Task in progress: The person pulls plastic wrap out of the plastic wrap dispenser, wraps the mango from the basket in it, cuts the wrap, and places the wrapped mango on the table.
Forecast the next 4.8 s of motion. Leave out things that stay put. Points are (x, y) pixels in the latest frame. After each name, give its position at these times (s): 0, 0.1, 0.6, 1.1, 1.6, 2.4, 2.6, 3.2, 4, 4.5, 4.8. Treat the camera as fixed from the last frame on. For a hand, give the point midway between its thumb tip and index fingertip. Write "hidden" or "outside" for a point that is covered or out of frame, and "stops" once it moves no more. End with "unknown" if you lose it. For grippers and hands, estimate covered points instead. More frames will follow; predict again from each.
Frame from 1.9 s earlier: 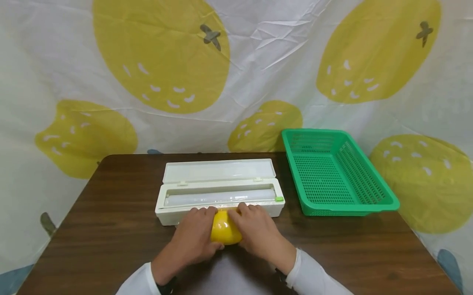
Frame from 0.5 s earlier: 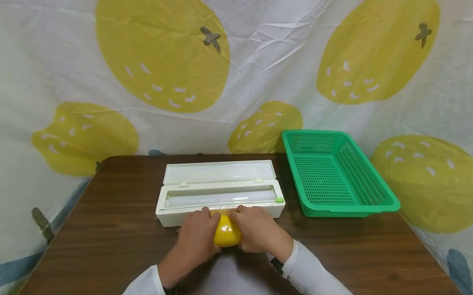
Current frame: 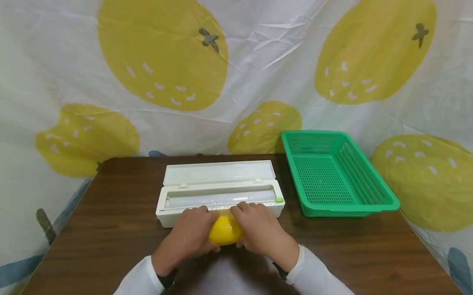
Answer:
left hand: (215, 230) (215, 230) (215, 223) (221, 220) (218, 224) (221, 225) (218, 217) (219, 219) (220, 222) stops
right hand: (232, 224) (233, 225) (229, 224) (232, 223) (231, 224) (232, 225) (232, 225) (230, 221) (230, 207) (230, 209) (231, 221)

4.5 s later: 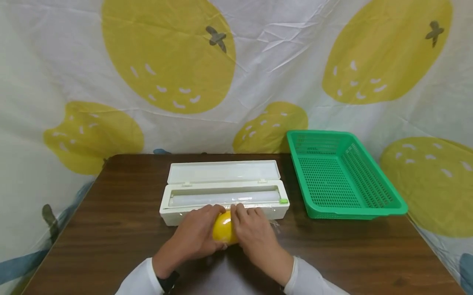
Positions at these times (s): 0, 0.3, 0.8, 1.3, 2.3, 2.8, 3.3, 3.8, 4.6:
left hand: (223, 222) (225, 224) (223, 222) (220, 232) (221, 227) (223, 228) (222, 230) (221, 229) (222, 224)
right hand: (233, 209) (234, 221) (235, 222) (236, 226) (234, 226) stops

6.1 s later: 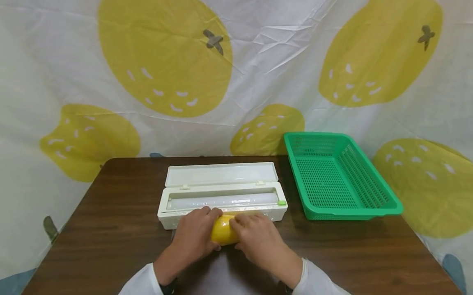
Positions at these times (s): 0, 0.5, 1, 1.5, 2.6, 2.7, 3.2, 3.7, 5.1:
yellow mango: (224, 230) (223, 232) (222, 233) (222, 233) (234, 235) (234, 235) (229, 233) (225, 233) (231, 232)

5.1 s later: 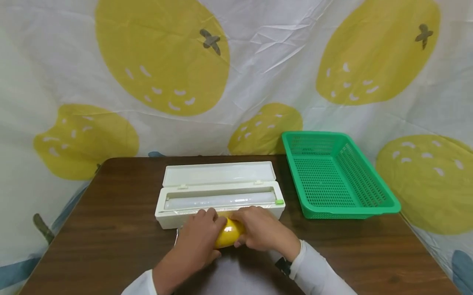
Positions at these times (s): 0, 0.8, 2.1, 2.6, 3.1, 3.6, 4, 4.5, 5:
yellow mango: (228, 232) (228, 232) (220, 231) (218, 232) (221, 232) (224, 233) stops
left hand: (218, 231) (215, 229) (220, 225) (219, 223) (213, 230) (213, 235) (214, 235) (212, 221) (212, 226)
right hand: (228, 228) (228, 227) (232, 212) (232, 216) (230, 224) (231, 228) stops

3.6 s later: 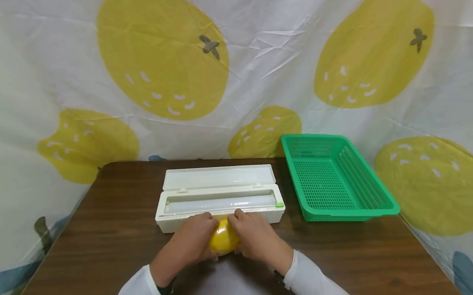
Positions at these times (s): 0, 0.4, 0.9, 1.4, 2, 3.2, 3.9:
left hand: (213, 239) (214, 239) (212, 224) (212, 229) (213, 231) (218, 237) (214, 237)

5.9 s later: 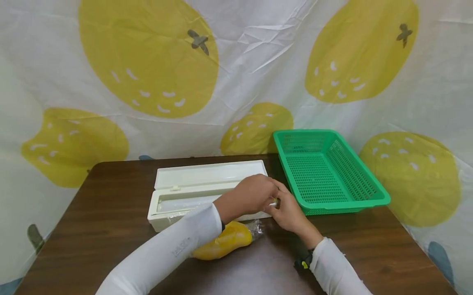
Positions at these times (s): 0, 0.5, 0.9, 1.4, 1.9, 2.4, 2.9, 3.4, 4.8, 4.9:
clear plastic wrap sheet: (236, 226) (236, 226) (236, 226) (236, 226) (236, 226) (236, 226) (236, 226) (236, 226) (210, 228) (209, 227)
left hand: (265, 198) (265, 196) (265, 196) (265, 197) (255, 197) (237, 198) (213, 202) (175, 207) (195, 208) (194, 209)

